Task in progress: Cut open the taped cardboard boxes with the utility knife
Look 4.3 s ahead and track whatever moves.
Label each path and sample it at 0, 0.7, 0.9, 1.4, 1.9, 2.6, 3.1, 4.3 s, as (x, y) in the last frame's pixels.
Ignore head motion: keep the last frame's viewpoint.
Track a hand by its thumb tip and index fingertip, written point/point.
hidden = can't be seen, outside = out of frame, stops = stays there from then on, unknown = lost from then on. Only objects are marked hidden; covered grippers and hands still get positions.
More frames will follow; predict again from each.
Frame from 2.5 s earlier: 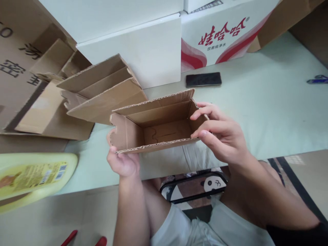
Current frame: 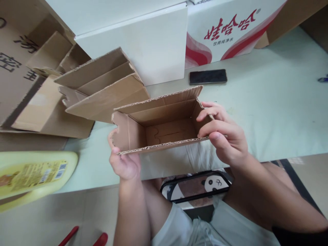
small open brown cardboard box with notched flaps: (161, 124) (161, 124) (163, 124) (162, 128) (162, 134) (160, 136) (161, 137) (162, 140)
left hand: (110, 147)/(118, 132) (104, 152)/(117, 132) (97, 164)/(117, 129) (116, 166)/(115, 133) (103, 171)/(111, 139) (115, 146)/(115, 126) (134, 140)/(119, 132) (124, 143)/(116, 136)
right hand: (207, 134)/(198, 142) (207, 136)/(193, 131) (209, 132)/(192, 127) (213, 139)/(193, 143) (214, 145)/(198, 149) (210, 149)/(197, 153) (209, 146)/(196, 152) (209, 143)/(197, 152)

